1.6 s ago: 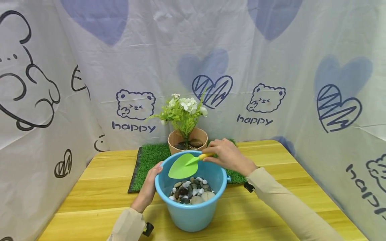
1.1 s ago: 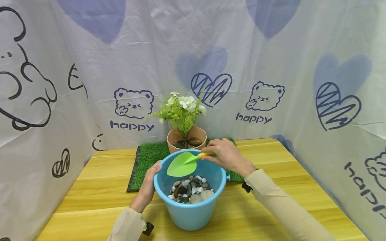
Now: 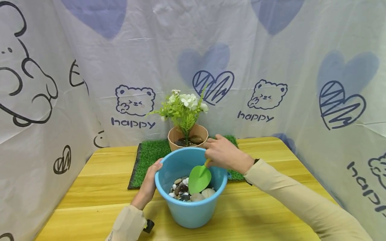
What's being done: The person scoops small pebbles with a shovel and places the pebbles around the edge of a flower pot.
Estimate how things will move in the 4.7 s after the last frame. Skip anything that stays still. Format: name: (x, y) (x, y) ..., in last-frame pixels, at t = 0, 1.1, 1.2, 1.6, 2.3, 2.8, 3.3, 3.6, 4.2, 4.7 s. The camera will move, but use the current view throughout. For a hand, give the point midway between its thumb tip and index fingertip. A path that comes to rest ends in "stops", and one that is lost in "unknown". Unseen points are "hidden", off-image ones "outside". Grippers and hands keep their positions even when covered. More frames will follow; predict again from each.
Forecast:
green toy shovel with yellow handle: (201, 176) (206, 184) (207, 184) (201, 189) (197, 178) (201, 171) (190, 180) (188, 184) (186, 186) (187, 177)
large oval beige pebble: (197, 197) hidden hidden (179, 191) (178, 189) (178, 189) (174, 192) (174, 194) (172, 193) (172, 185)
right hand: (205, 162) (209, 169) (208, 171) (204, 176) (205, 164) (205, 158) (200, 166) (197, 171) (194, 173) (195, 166)

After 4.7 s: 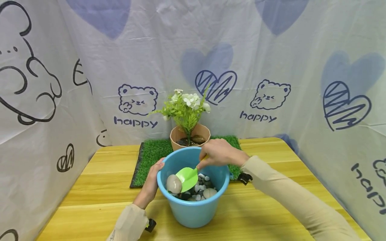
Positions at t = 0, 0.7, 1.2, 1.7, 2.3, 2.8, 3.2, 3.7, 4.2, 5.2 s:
green toy shovel with yellow handle: (189, 177) (193, 173) (195, 172) (195, 173) (195, 171) (195, 171) (196, 166) (199, 165) (199, 164) (202, 155)
large oval beige pebble: (174, 184) (179, 177) (181, 177) (181, 178) (181, 175) (180, 175) (182, 168) (186, 167) (185, 166) (187, 156)
right hand: (197, 166) (203, 162) (205, 161) (205, 162) (205, 161) (206, 161) (207, 157) (210, 156) (210, 155) (213, 149)

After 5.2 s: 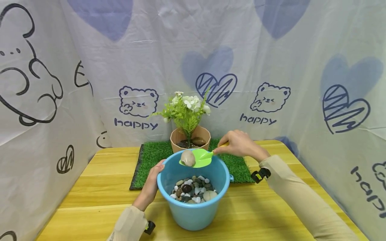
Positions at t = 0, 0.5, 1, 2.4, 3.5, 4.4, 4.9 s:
green toy shovel with yellow handle: (202, 157) (203, 150) (204, 139) (201, 140) (196, 142) (196, 137) (198, 138)
large oval beige pebble: (188, 158) (189, 149) (190, 137) (188, 139) (183, 146) stops
right hand: (213, 151) (214, 146) (215, 138) (214, 138) (204, 140) (207, 133) (209, 135)

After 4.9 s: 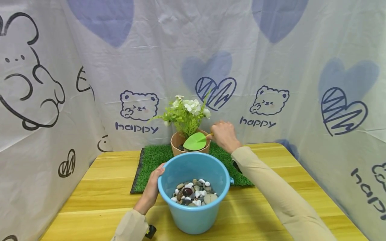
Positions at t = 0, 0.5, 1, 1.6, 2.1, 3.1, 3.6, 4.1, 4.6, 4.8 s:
green toy shovel with yellow handle: (198, 141) (200, 139) (201, 138) (197, 143) (200, 157) (205, 169) (205, 174) (203, 177) (205, 180) (208, 183)
right hand: (209, 137) (209, 136) (212, 136) (210, 140) (211, 149) (208, 154) (205, 158) (199, 162) (203, 165) (204, 167)

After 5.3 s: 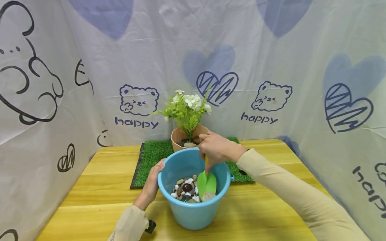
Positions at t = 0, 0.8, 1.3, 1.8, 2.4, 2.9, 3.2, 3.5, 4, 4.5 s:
green toy shovel with yellow handle: (207, 181) (208, 182) (210, 186) (208, 187) (198, 187) (194, 185) (194, 180) (195, 174) (202, 172) (202, 171)
flat beige pebble with small white pebbles: (209, 197) hidden hidden hidden (191, 202) (186, 198) (186, 192) (188, 185) (193, 182) (193, 180)
right hand: (204, 167) (205, 166) (206, 171) (208, 170) (201, 171) (201, 168) (202, 163) (205, 159) (210, 157) (211, 157)

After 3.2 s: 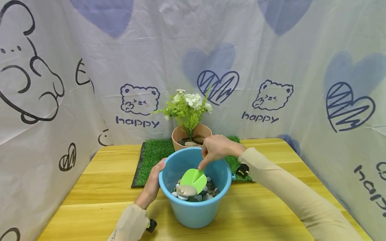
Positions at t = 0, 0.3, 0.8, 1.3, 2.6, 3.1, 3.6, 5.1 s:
green toy shovel with yellow handle: (195, 179) (196, 174) (203, 171) (203, 170) (203, 168) (205, 164) (206, 157) (211, 137)
flat beige pebble with small white pebbles: (187, 191) (189, 184) (193, 181) (194, 180) (193, 175) (195, 171) (196, 160) (205, 136)
right hand: (203, 163) (206, 158) (211, 156) (212, 157) (213, 156) (216, 154) (218, 149) (226, 136)

